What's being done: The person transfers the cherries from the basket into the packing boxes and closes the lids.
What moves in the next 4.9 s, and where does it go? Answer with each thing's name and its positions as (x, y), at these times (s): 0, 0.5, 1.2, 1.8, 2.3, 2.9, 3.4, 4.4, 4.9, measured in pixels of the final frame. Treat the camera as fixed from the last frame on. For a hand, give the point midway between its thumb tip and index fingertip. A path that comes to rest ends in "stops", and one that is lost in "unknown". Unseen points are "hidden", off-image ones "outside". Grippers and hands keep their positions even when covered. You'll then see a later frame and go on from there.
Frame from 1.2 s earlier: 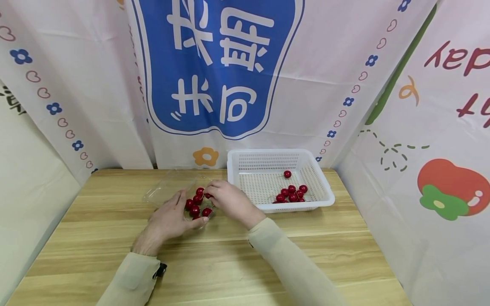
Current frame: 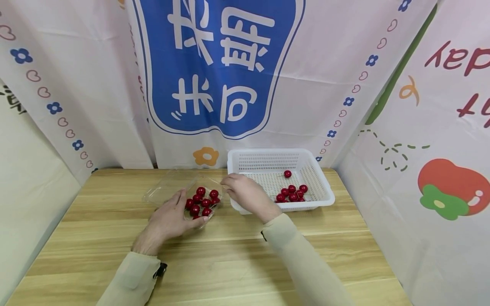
red cherry: (280, 197) hidden hidden hidden (272, 196) (260, 189) (254, 183) (242, 173) (229, 173)
right hand: (217, 187) (237, 184) (252, 193) (265, 199) (265, 201) (250, 194) (244, 187) (232, 174) (219, 175)

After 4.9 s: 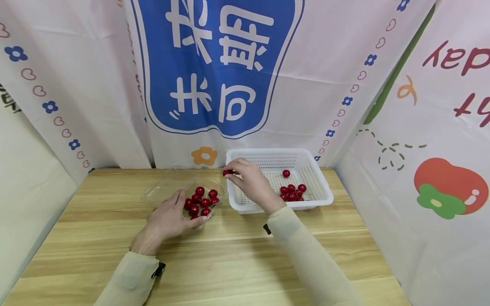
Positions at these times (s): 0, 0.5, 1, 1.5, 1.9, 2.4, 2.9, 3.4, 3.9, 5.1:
red cherry: (227, 173) (213, 183) (204, 191) (206, 196) stops
red cherry: (291, 188) (291, 188) (291, 188) (291, 188) (291, 188) (291, 188) hidden hidden hidden (270, 182)
right hand: (218, 174) (203, 184) (197, 190) (196, 190) (206, 182) (230, 177) (250, 178) (265, 182) (273, 187) (261, 183)

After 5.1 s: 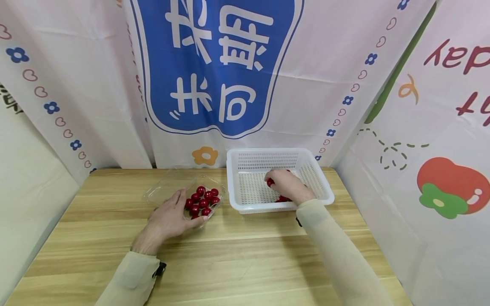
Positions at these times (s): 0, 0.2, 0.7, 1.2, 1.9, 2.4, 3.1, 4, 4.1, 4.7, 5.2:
red cherry: (270, 182) (265, 180) (252, 177) (239, 175) (217, 177) (206, 184) (206, 186) stops
right hand: (262, 183) (257, 181) (244, 178) (230, 176) (208, 177) (198, 183) (198, 185) (238, 173) (243, 174) (264, 181) (272, 186)

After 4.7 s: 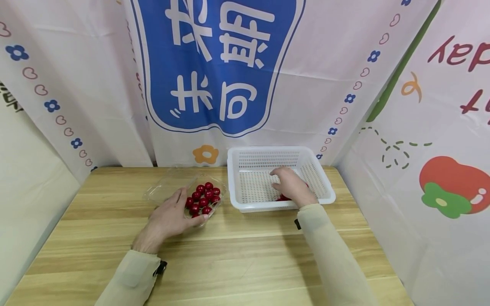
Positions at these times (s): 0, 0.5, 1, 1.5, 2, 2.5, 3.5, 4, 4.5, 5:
red cherry: hidden hidden (282, 184) (276, 180) (266, 177) (254, 176) (227, 178) (213, 187) (205, 201) (210, 203)
right hand: (264, 180) (273, 184) (274, 189) (267, 181) (255, 178) (244, 177) (217, 179) (203, 189) (201, 202) (203, 196)

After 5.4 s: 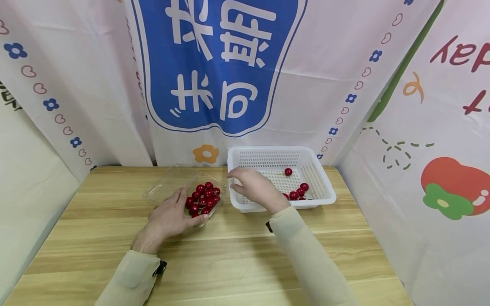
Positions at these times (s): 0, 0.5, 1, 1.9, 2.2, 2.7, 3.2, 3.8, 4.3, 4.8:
red cherry: (286, 196) (286, 196) (286, 196) (277, 191) (270, 187) (257, 183) (244, 178) (225, 179) (214, 185) (203, 199)
right hand: (222, 182) (248, 178) (266, 187) (270, 194) (263, 190) (249, 186) (235, 181) (217, 181) (204, 188) (191, 202)

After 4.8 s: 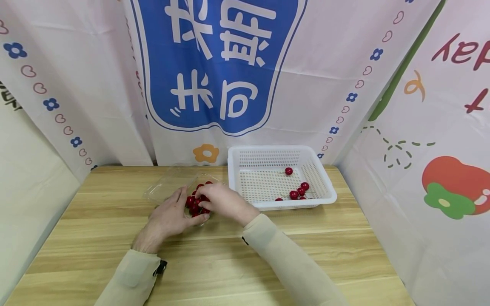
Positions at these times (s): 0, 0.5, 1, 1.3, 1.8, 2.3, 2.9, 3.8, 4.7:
red cherry: (279, 200) (279, 200) (279, 200) (279, 200) (279, 200) (279, 200) (277, 193) (259, 182) (238, 178)
right hand: (191, 202) (191, 203) (210, 188) (223, 182) (247, 184) (263, 194) (271, 200) (250, 187) (228, 181)

